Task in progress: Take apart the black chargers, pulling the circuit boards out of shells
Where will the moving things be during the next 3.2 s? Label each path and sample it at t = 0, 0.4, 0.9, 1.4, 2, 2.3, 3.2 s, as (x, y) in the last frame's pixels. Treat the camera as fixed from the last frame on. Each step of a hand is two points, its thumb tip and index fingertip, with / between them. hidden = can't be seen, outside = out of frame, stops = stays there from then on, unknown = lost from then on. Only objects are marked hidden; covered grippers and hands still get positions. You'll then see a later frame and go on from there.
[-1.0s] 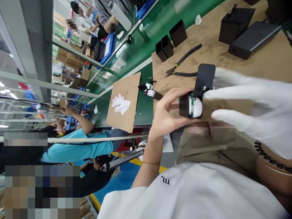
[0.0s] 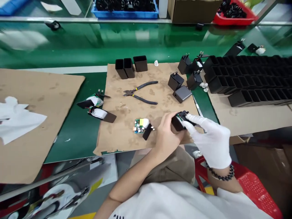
black charger with plug cap: (180, 121) (177, 120) (175, 120) (179, 120) (174, 117) (180, 119) (184, 119)
left hand: (183, 127)/(181, 113) (176, 129)/(179, 114) (152, 142)/(155, 139) (179, 125)/(180, 113) (168, 126)/(171, 108) (174, 122)/(178, 109) (167, 129)/(172, 114)
right hand: (186, 120)/(186, 115) (179, 126)/(178, 117) (176, 126)/(174, 118) (179, 129)/(179, 116) (180, 125)/(175, 117) (180, 128)/(184, 114) (182, 124)/(181, 116)

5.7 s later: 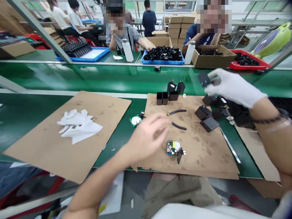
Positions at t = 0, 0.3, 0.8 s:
black charger shell: (159, 99) (159, 98) (192, 134)
green circuit board with plug cap: (208, 80) (204, 143) (222, 150)
left hand: (164, 125)/(171, 124) (159, 105)/(161, 90) (199, 138)/(185, 130)
right hand: (204, 100)/(205, 91) (205, 145)/(206, 142) (211, 149)/(209, 147)

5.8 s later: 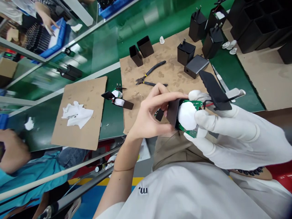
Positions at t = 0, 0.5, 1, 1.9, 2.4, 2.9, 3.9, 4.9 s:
black charger shell: (173, 114) (174, 115) (171, 118) (181, 132) (186, 108) (179, 101) (190, 96) (184, 81)
green circuit board with plug cap: (189, 116) (191, 118) (192, 119) (185, 131) (196, 105) hidden hidden hidden
left hand: (189, 127)/(188, 99) (190, 126)/(194, 101) (186, 131)/(187, 103) (186, 157)/(189, 121) (194, 116)/(188, 99) (186, 112)/(184, 103) (184, 105)/(191, 97) (128, 114)/(128, 107)

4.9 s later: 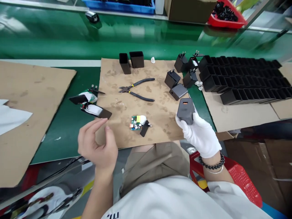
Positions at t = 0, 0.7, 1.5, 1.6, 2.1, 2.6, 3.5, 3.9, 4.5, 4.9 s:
black charger shell: (186, 111) (157, 33) (128, 30) stops
black charger shell: (137, 60) (137, 60) (135, 58) (134, 56) (166, 113) (168, 114) (168, 114) (168, 114) (169, 120) (169, 121)
green circuit board with plug cap: (139, 123) (139, 123) (139, 123) (139, 123) (139, 123) (139, 123) (150, 127) (185, 134) (192, 121) (198, 125)
left hand: (105, 126)/(108, 118) (100, 128)/(104, 127) (102, 128)/(111, 128) (100, 128)/(109, 128) (107, 128)/(114, 129) (141, 131)/(129, 117) (140, 144)/(145, 143) (166, 134)/(151, 98) (175, 130)/(167, 115) (170, 125)/(167, 120)
right hand: (191, 111)/(179, 110) (158, 27)/(162, 28) (143, 64)/(134, 47) (139, 62)/(137, 51) (161, 121)/(167, 104) (195, 113)/(193, 113) (143, 151)/(155, 118) (195, 139)/(188, 120) (205, 124)/(201, 110) (210, 125)/(199, 106)

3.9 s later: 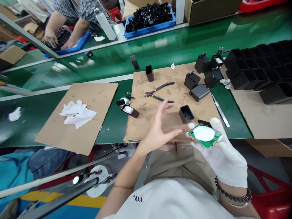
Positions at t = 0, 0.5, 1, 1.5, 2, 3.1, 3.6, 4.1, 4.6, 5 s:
black charger shell: (186, 114) (188, 121) (187, 121) (185, 120) (187, 120) (185, 118) (184, 121) (187, 125) (197, 124) (199, 124)
green circuit board with plug cap: (204, 135) (214, 122) (221, 127) (203, 128) (200, 127) (192, 124) (188, 119) (189, 125) (201, 126) (202, 126)
left hand: (183, 132)/(169, 99) (195, 132)/(185, 115) (188, 125)/(185, 120) (184, 123)/(184, 120) (188, 123)/(185, 120) (189, 122)/(183, 118) (183, 122)/(182, 122) (190, 133)/(177, 127) (202, 136)/(189, 135) (205, 133)/(196, 138)
right hand: (214, 139)/(207, 119) (228, 124)/(223, 110) (235, 126)/(220, 106) (192, 136)/(236, 126) (189, 138)/(226, 122) (185, 132)/(205, 112) (183, 124)/(183, 106) (203, 122)/(199, 104) (203, 122)/(203, 115) (203, 123)/(205, 116)

